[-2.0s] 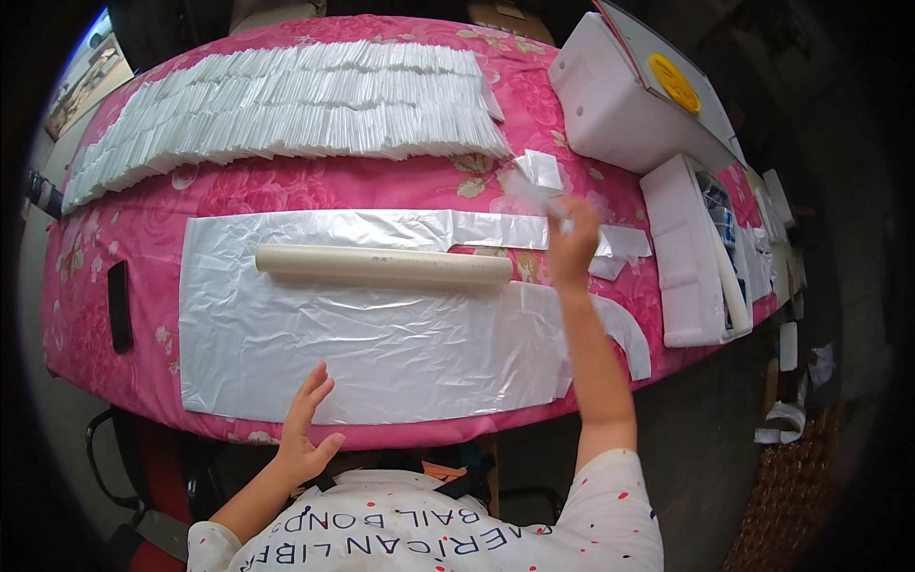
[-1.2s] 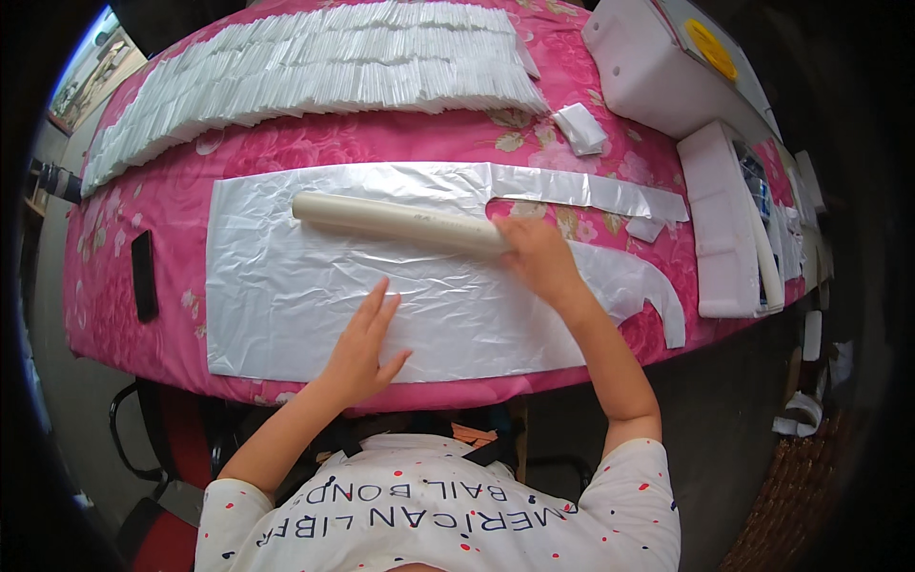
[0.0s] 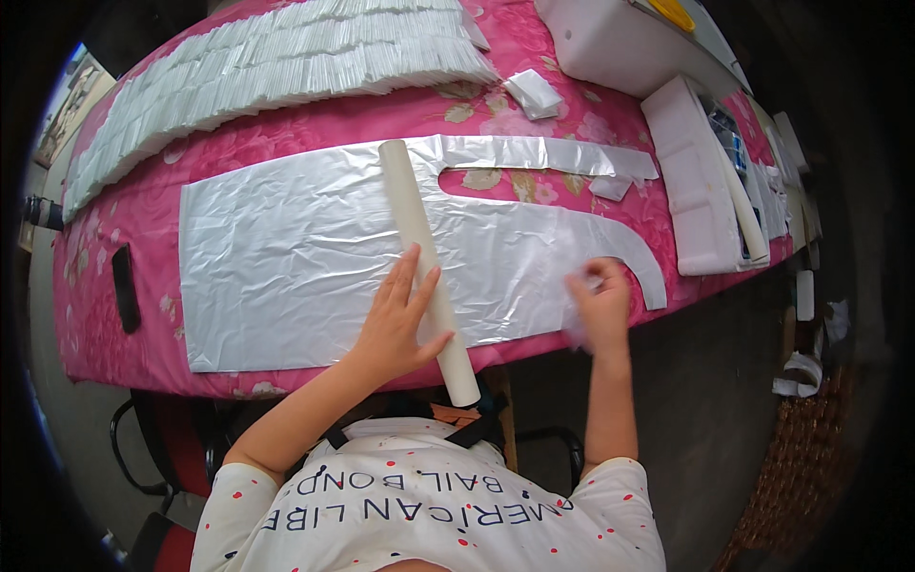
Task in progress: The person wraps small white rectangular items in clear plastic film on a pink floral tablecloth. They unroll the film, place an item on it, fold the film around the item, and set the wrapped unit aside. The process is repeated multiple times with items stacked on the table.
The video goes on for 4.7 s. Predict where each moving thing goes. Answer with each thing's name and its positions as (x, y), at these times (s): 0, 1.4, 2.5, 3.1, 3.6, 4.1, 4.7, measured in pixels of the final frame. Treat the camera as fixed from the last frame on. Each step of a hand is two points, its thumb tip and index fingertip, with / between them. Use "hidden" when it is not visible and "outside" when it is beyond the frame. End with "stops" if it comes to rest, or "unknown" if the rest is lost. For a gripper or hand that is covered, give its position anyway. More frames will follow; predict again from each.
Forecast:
thin white plastic apron sheet: (407, 257) (373, 283) (321, 262) (317, 258) (330, 249) (312, 246) (321, 254)
left hand: (446, 330)/(441, 269) (365, 298)/(370, 297) (230, 256)/(230, 226) (418, 293)/(411, 246) stops
right hand: (569, 277)/(580, 268) (439, 322)/(465, 282) (431, 385)/(458, 384) (436, 346)/(462, 351) (483, 140)/(470, 138) (649, 92)/(632, 70) (203, 322)/(202, 279)

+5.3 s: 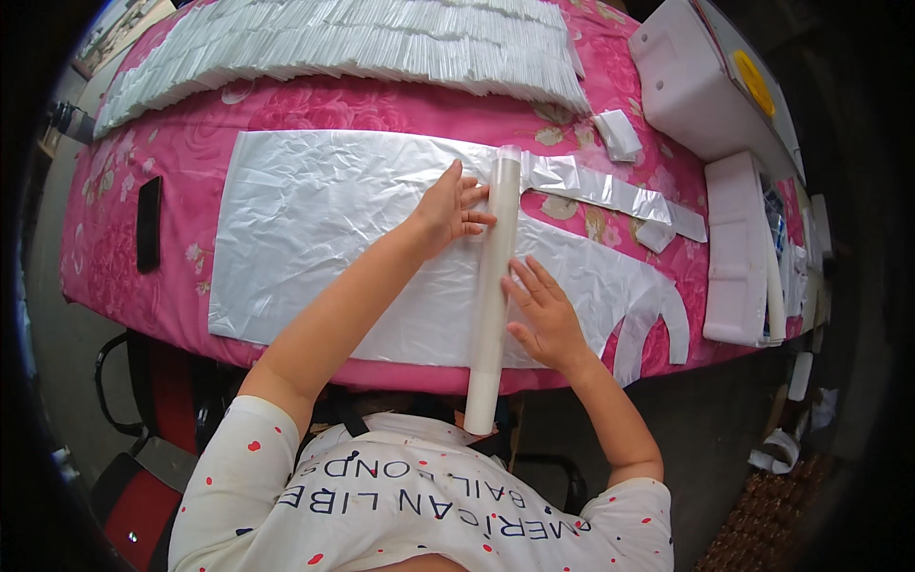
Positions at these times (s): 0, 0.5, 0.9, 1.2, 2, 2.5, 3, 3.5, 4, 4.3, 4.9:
white plastic pipe: (493, 290) (347, 280) (272, 266) (246, 263) (376, 300) (369, 335) (363, 351) (370, 412) (410, 306) (410, 306) (472, 267)
thin white plastic apron sheet: (372, 243) (303, 230) (279, 240) (269, 229) (397, 265) (391, 297) (398, 293) (495, 242) (449, 254) (446, 249) (435, 263)
left hand: (460, 161)/(477, 182) (231, 319)/(251, 281) (278, 375)/(239, 340) (277, 366)/(245, 328) (349, 362)/(363, 367) (324, 394)/(361, 404) (338, 423)/(358, 402) (307, 461)/(323, 444) (395, 374)/(416, 342) (419, 412)/(439, 350) (423, 411)/(440, 355)
right hand: (505, 322)/(506, 278) (331, 337)/(313, 298) (266, 282)/(244, 244) (228, 239)/(258, 192) (394, 210)/(408, 199) (458, 200)/(452, 205) (457, 199)/(457, 204) (568, 151)/(568, 154) (480, 160)/(481, 160) (478, 160)/(480, 155) (493, 290)/(486, 252)

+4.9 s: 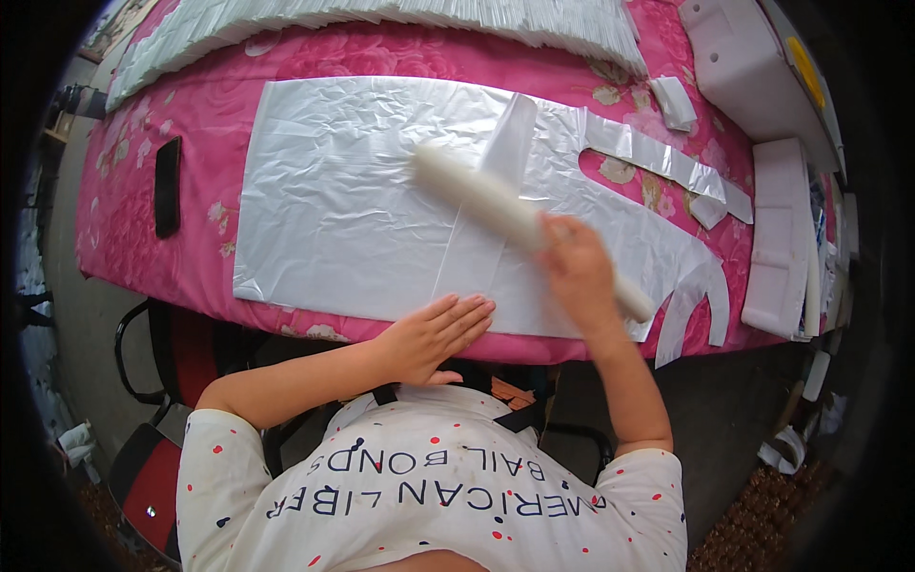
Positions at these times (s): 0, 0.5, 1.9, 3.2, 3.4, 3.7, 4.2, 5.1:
white plastic pipe: (529, 229) (507, 288) (506, 153) stops
thin white plastic apron sheet: (483, 222) (480, 220) (478, 255) (472, 268) (473, 276) (473, 245) (468, 241) (462, 244)
left hand: (463, 380)/(486, 320) (456, 358)/(489, 328) (449, 306)/(466, 246) (445, 311)/(468, 287) (442, 317)/(466, 289) (445, 288)/(446, 245) (460, 269)/(436, 199) (465, 302)/(426, 228)
right hand: (545, 254)/(541, 212) (527, 302)/(509, 273) (497, 276)/(489, 258) (495, 302)/(482, 289) (502, 304)/(485, 290) (496, 269)/(496, 271) (484, 250)/(498, 263) (458, 253)/(467, 201)

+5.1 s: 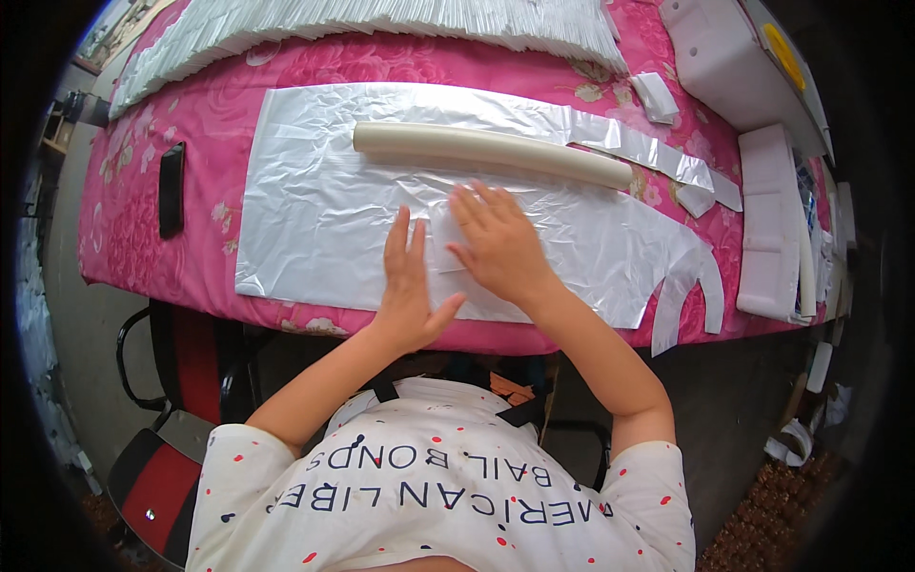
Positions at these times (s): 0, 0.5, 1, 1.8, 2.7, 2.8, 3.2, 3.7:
white plastic pipe: (496, 149) (496, 149) (496, 149) (471, 215) (520, 237) (525, 239) (529, 239) (537, 241)
thin white plastic apron sheet: (455, 236) (384, 331) (613, 117) (687, 120) stops
thin white plastic apron sheet: (429, 203) (429, 203) (429, 203) (429, 203) (429, 203) (429, 203) (429, 203) (573, 234)
left hand: (460, 293)/(420, 221) (387, 361)/(394, 357) (399, 341)/(400, 315) (476, 289)/(481, 220) unknown
right hand: (452, 247)/(459, 197) (373, 366)/(359, 325) (627, 133)/(626, 133) (514, 312)/(523, 266) (577, 280)/(594, 240) (616, 268)/(636, 235) (704, 279)/(712, 266) (665, 282)/(669, 281)

